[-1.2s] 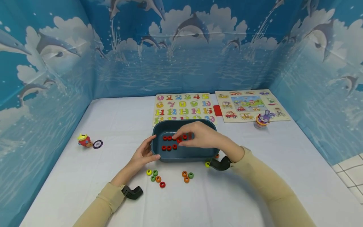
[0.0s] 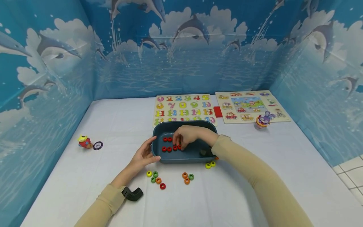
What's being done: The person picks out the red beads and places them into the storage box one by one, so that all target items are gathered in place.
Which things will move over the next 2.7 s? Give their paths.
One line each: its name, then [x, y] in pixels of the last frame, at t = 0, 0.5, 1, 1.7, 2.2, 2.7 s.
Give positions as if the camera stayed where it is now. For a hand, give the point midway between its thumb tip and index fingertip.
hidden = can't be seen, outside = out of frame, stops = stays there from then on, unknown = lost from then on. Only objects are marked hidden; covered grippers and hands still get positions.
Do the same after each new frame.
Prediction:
red bead: [163, 187] [163, 187] [163, 187] [163, 186] [172, 167] [185, 132]
right hand: [183, 147] [182, 139] [170, 184] [166, 188] [177, 170] [190, 133]

